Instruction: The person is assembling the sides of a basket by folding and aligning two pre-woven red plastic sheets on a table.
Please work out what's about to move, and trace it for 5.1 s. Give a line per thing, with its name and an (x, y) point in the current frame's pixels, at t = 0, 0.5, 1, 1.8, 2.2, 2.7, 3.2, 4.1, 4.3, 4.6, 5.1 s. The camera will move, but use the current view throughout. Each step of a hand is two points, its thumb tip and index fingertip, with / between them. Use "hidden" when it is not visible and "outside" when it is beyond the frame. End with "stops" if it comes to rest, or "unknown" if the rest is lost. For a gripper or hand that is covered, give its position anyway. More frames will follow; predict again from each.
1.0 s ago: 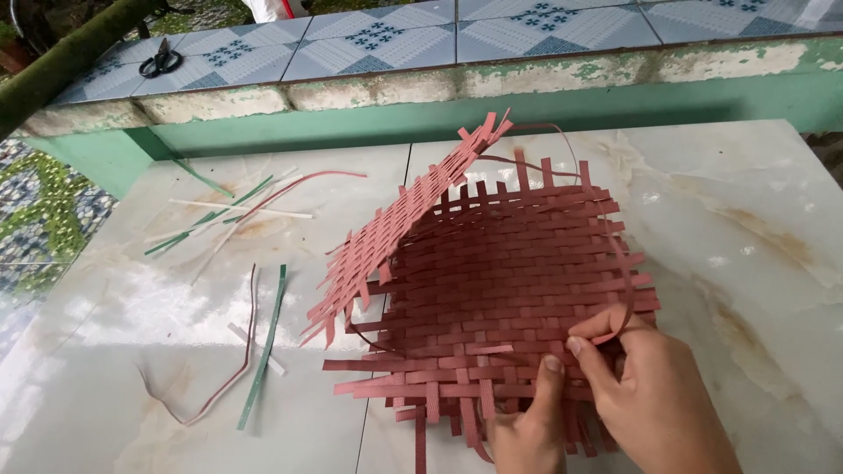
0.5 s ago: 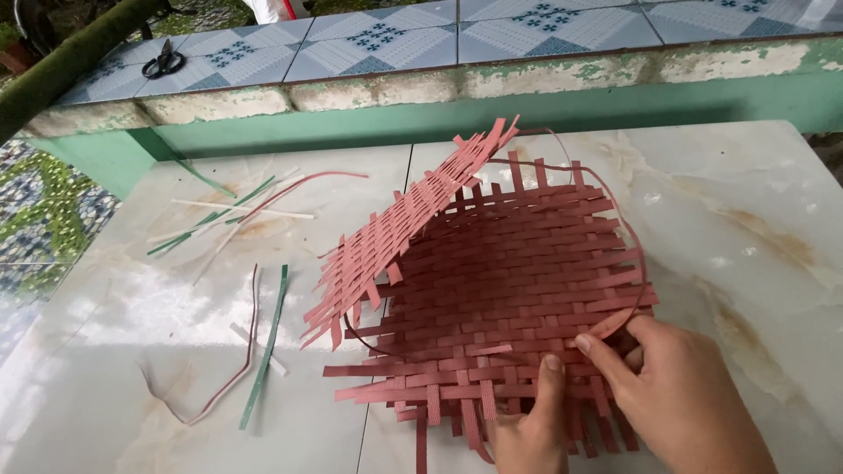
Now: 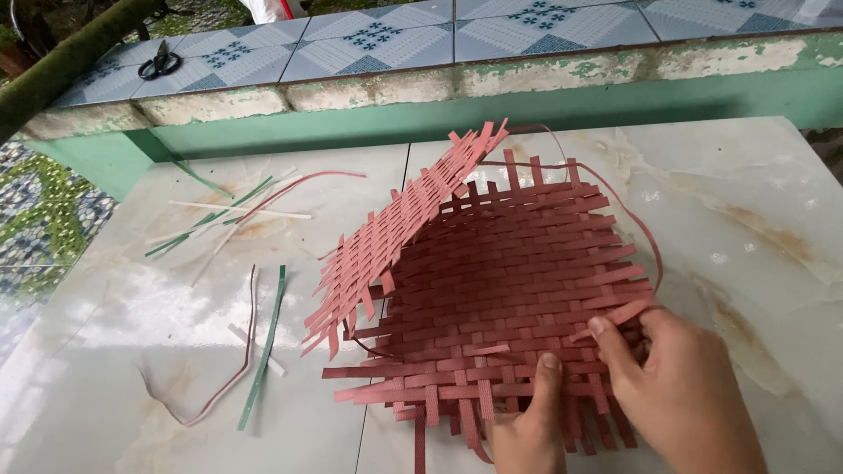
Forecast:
left hand: (554, 353)/(541, 427) (547, 348)/(531, 388) (556, 350)/(544, 387) (554, 346)/(546, 330) (557, 348)/(554, 337) (566, 347)/(555, 422) (569, 348)/(561, 356) (563, 343)/(550, 411) (568, 343)/(547, 416) (570, 343)/(555, 421) (566, 344)/(564, 398)
right hand: (587, 334)/(603, 353) (579, 333)/(607, 352) (580, 332)/(599, 351) (579, 333)/(587, 352) (588, 325)/(593, 352) (602, 324)/(616, 357) (603, 324)/(607, 376) (602, 427)/(595, 398) (604, 440)/(599, 402) (585, 439)/(585, 403) (606, 414)/(572, 400)

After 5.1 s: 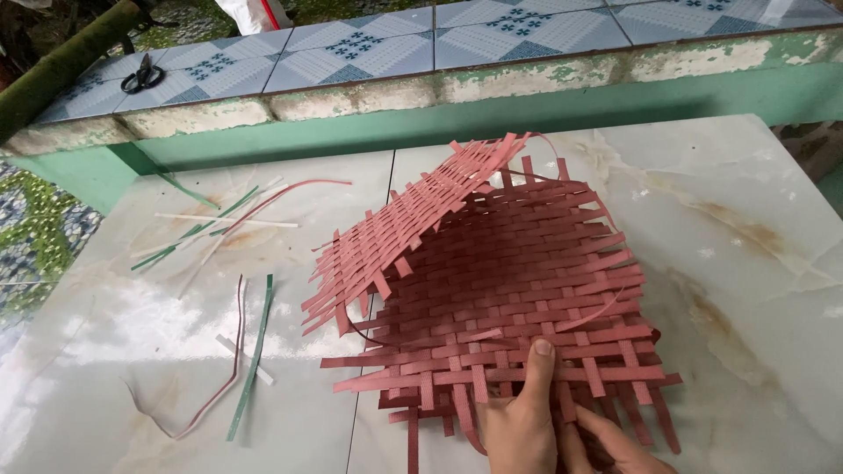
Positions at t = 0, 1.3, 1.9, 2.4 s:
left hand: (546, 341)/(545, 393) (560, 357)/(548, 304) (547, 365)/(540, 307) (529, 355)/(523, 289)
right hand: (591, 409)/(558, 396) (601, 339)/(598, 369) (611, 343)/(600, 358) (602, 282)/(585, 287)

